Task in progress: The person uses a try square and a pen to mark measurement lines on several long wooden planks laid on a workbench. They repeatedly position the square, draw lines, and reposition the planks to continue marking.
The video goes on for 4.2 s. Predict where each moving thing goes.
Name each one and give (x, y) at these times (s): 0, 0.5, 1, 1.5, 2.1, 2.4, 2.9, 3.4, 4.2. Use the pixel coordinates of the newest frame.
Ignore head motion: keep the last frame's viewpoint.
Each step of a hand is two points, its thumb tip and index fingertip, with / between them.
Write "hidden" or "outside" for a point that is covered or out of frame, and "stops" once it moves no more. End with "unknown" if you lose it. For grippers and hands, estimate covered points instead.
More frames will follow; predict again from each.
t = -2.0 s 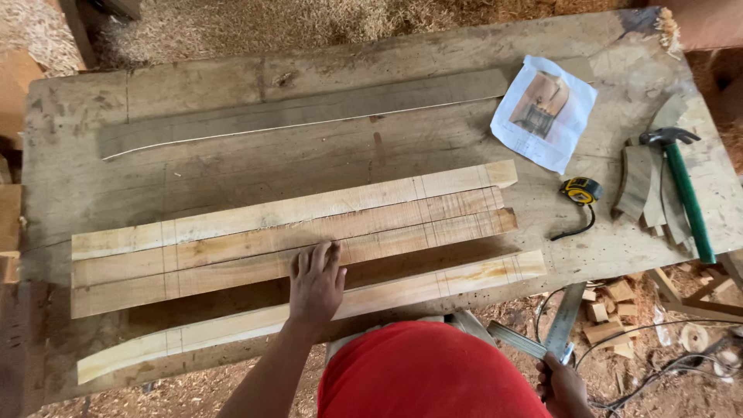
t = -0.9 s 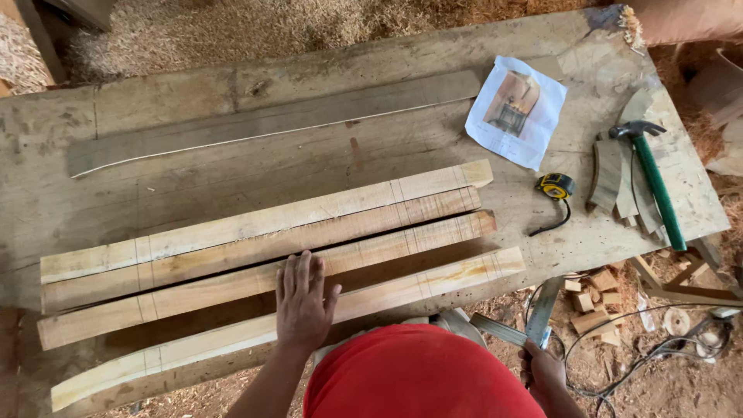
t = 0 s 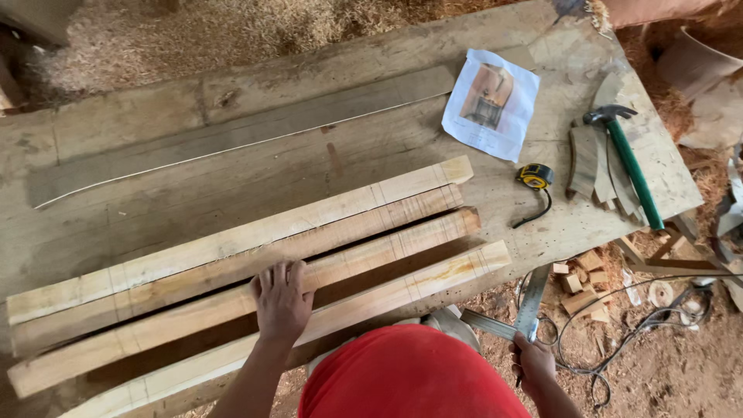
long tan wooden plank with marked lines: (253, 297) (251, 295) (283, 299) (310, 321) (317, 315) (320, 313) (405, 283) stops
metal try square: (528, 312) (527, 312) (523, 311) (524, 316) (540, 310) (557, 303) (597, 309) (528, 276) (494, 263)
ballpoint pen with blue cap: (531, 340) (527, 342) (523, 346) (523, 349) (541, 351) (561, 347) (607, 359) (651, 331) (558, 275)
left hand: (310, 294)/(298, 262) (311, 293)/(299, 261) (329, 297)/(312, 257) (344, 319)/(329, 290) (343, 329)/(327, 297) (352, 328)/(338, 285) (550, 338)/(570, 311) (487, 249)/(477, 253) (460, 246)/(451, 245)
right hand: (516, 332)/(514, 342) (515, 335)/(510, 341) (512, 334)/(507, 339) (511, 338)/(509, 346) (529, 339)/(528, 345) (553, 337)/(547, 339) (595, 352)/(591, 360) (619, 318)/(619, 314) (545, 268)/(540, 269)

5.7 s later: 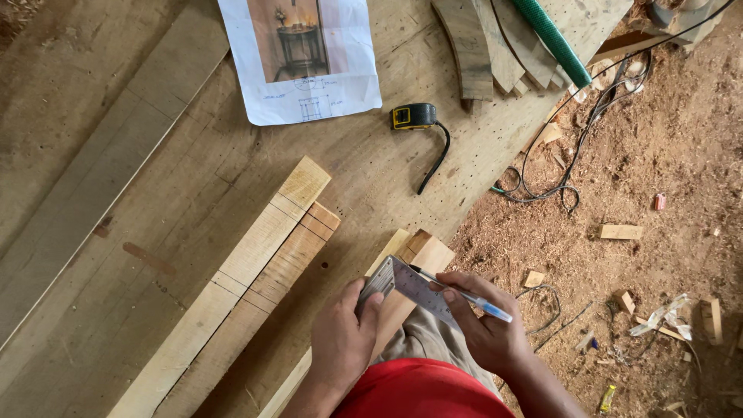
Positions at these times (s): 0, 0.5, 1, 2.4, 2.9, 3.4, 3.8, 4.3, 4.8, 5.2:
metal try square: (425, 296) (426, 293) (430, 294) (430, 287) (435, 294) (394, 353) (374, 377) (376, 366) stops
ballpoint pen with blue cap: (464, 294) (478, 295) (514, 305) (471, 283) (527, 306) (512, 317) (488, 342) (466, 372) (455, 368) (448, 367)
left hand: (379, 295)/(364, 281) (379, 292)/(364, 278) (379, 292)/(365, 278) (386, 285)/(368, 271) (382, 293)/(366, 278) (340, 352)/(327, 337) (319, 376)/(310, 357) (324, 365)/(312, 346) stops
right hand: (450, 294)/(442, 282) (463, 293)/(454, 283) (500, 302)/(486, 293) (459, 281)/(448, 272) (516, 304)/(501, 294) (499, 313)/(488, 301) (475, 340)/(467, 326) (456, 367)/(447, 351) (442, 364)/(435, 351) (436, 365)/(429, 351)

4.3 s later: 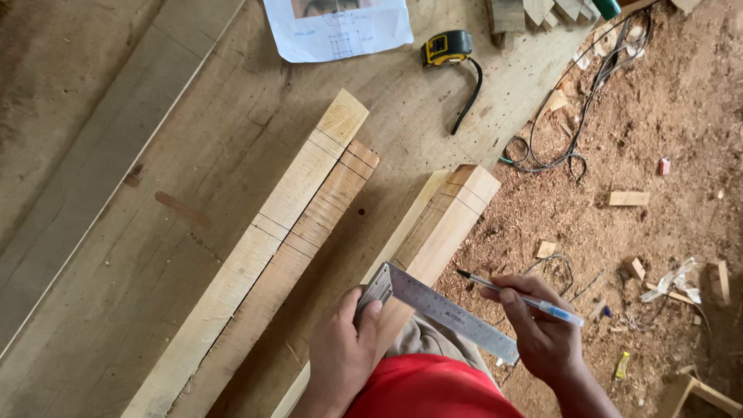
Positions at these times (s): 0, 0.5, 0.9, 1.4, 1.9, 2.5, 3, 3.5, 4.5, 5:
ballpoint pen with blue cap: (520, 298) (508, 297) (502, 296) (488, 296) (476, 294) (504, 301) (501, 304) (495, 304) (457, 291) (502, 298)
right hand: (510, 294)/(497, 283) (495, 294)/(485, 284) (489, 294)/(479, 285) (477, 296)/(467, 285) (463, 293)/(453, 283) (490, 301)/(480, 294) (488, 302)/(475, 296) (482, 304)/(471, 296) (444, 291)/(432, 282) (489, 298)/(479, 296)

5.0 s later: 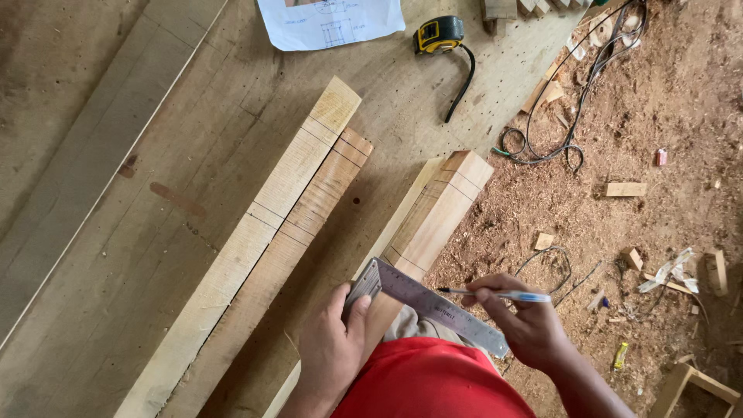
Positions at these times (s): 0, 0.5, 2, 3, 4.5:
metal try square: (418, 297) (365, 258) outside outside outside
ballpoint pen with blue cap: (495, 294) (586, 309) (150, 366) outside outside
left hand: (366, 298)/(352, 290) (300, 302)/(308, 302) outside outside outside
right hand: (482, 294)/(472, 292) (576, 295)/(556, 306) (160, 380)/(172, 368) outside outside

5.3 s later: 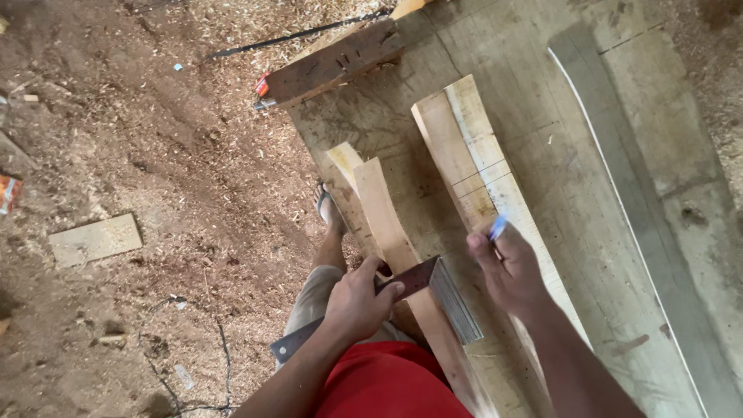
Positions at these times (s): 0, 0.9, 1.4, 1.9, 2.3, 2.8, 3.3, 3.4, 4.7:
metal try square: (398, 287) (382, 284) (381, 283) (382, 282) (380, 283) (382, 282) (382, 282) (383, 282) outside
ballpoint pen with blue cap: (493, 235) (447, 264) (450, 264) (451, 265) (448, 265) (437, 232) (429, 236) (421, 239) outside
left hand: (400, 285)/(386, 273) (382, 282)/(376, 283) (383, 283)/(376, 282) (382, 282)/(374, 282) (380, 282)/(376, 284) (386, 281)/(376, 275) (386, 280)/(373, 268) (386, 280)/(374, 267) (471, 408)/(507, 381)
right hand: (470, 242)/(470, 247) (428, 276)/(429, 273) (430, 277)/(430, 274) (429, 277)/(428, 274) (428, 277)/(428, 273) (419, 241)/(412, 247) (407, 241)/(411, 244) (396, 248)/(400, 252) outside

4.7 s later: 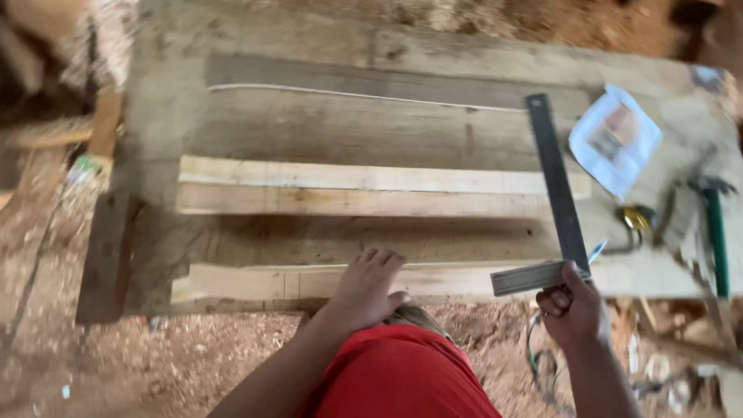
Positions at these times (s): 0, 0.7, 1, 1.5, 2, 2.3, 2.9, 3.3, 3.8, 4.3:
long tan wooden plank with marked lines: (389, 282) (374, 269) (385, 274) (382, 282) (365, 281) (369, 268) (378, 300) (400, 288) stops
metal try square: (564, 221) (579, 358) (579, 304) (547, 294) (563, 312) (592, 314) (524, 286) (516, 260) (525, 266) (528, 264)
ballpoint pen with blue cap: (589, 260) (597, 414) (604, 359) (574, 342) (577, 365) (606, 368) (541, 336) (524, 317) (559, 365) (538, 357)
left hand: (409, 297)/(403, 256) (403, 281)/(417, 251) (417, 302)/(419, 250) (420, 307)/(416, 273) (406, 307)/(406, 273) (409, 295)/(422, 261) (473, 331)/(473, 276) (512, 331)/(535, 298) (503, 325)/(535, 302) (507, 324)/(538, 300)
right hand: (572, 264)/(568, 270) (579, 403)/(575, 411) (586, 355)/(581, 356) (560, 340)/(558, 347) (569, 358)/(563, 363) (595, 362)/(586, 363) (527, 333)/(522, 331) (508, 316)/(501, 312) (547, 359)/(537, 357) (525, 356)/(521, 353)

